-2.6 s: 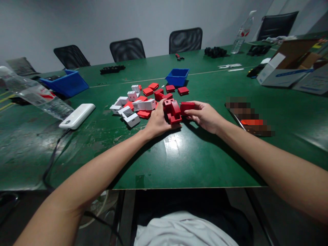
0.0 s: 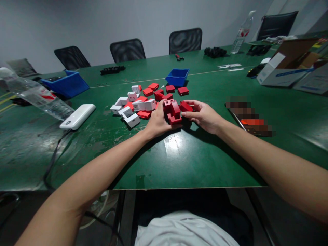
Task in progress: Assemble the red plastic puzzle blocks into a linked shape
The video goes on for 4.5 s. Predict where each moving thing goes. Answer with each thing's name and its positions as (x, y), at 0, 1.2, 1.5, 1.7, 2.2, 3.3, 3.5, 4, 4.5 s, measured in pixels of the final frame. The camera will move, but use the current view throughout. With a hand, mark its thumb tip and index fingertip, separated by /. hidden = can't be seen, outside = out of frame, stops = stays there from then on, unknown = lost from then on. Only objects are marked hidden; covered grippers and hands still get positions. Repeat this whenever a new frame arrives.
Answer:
right hand: (181, 114)/(182, 103) (181, 110)/(182, 103) (182, 107)/(185, 104) (182, 111)/(186, 99) (181, 113)/(186, 103) (182, 111)/(185, 105) (183, 104)/(186, 106) (183, 106)/(184, 103) (186, 114)/(185, 104)

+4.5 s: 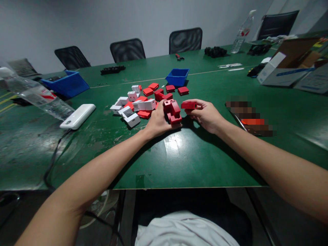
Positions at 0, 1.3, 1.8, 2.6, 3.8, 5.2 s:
right hand: (186, 113)/(185, 104) (190, 112)/(190, 102) (184, 109)/(188, 99) (190, 95)/(188, 100) (186, 106)/(190, 98) (189, 96)/(186, 103)

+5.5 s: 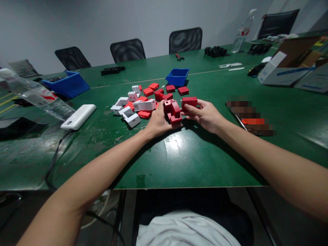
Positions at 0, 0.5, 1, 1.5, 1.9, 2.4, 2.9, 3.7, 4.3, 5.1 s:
flat red puzzle block: (189, 103) (191, 104) (191, 99) (189, 102) (186, 102) (189, 102) (186, 103) (183, 107) (187, 106) (190, 106)
right hand: (182, 106)/(184, 102) (182, 110)/(187, 103) (185, 102)/(188, 102) (185, 111)/(186, 101) (184, 108)/(186, 104) (185, 103)/(190, 102) (189, 100)/(188, 99) (181, 114)/(183, 106) stops

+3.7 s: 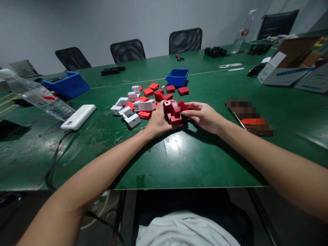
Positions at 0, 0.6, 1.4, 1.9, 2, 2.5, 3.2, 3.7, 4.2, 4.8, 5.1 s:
flat red puzzle block: (183, 107) (187, 106) (190, 107) (191, 107) (192, 107) (194, 107) (188, 104) (178, 109) (178, 111) stops
left hand: (182, 126)/(171, 102) (182, 126)/(171, 102) (182, 126)/(171, 103) (182, 126)/(172, 103) (182, 126)/(172, 103) (182, 126)/(171, 103) (182, 126)/(171, 101) (181, 126)/(172, 99) (184, 130)/(177, 100) (184, 131)/(175, 97) (184, 132)/(179, 99)
right hand: (181, 114)/(183, 106) (182, 113)/(186, 102) (180, 114)/(184, 105) (180, 114)/(187, 105) (181, 115)/(188, 105) (180, 113)/(189, 106) (182, 108)/(185, 98) (177, 120)/(174, 99) (178, 120)/(172, 103) (180, 121)/(175, 105) (180, 120)/(176, 103)

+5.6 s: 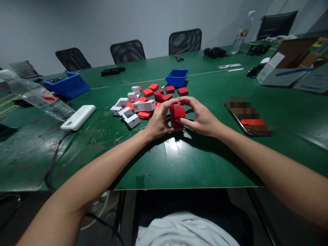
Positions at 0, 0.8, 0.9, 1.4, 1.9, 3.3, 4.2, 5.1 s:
left hand: (183, 131)/(179, 101) (184, 133)/(182, 105) (184, 133)/(182, 104) (179, 117)/(176, 99) (178, 110)/(177, 108) (185, 119)/(179, 103) (178, 106)/(175, 108) (176, 107)/(171, 107)
right hand: (179, 121)/(176, 102) (176, 123)/(175, 101) (177, 119)/(176, 101) (177, 120)/(175, 101) (177, 126)/(173, 105) (177, 130)/(171, 103) (175, 127)/(172, 103) (178, 118)/(169, 106)

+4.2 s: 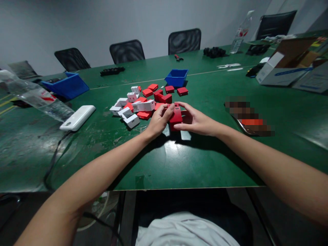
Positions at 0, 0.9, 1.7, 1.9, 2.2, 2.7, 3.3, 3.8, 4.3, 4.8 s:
flat red puzzle block: (176, 116) (179, 110) (179, 116) stops
left hand: (177, 106)/(175, 108) (176, 107)/(171, 107) (178, 113)/(175, 104) (182, 115)/(178, 109) (184, 117)/(179, 109) stops
right hand: (175, 127)/(172, 103) (178, 118)/(168, 106) (175, 123)/(172, 103) (175, 124)/(172, 101) stops

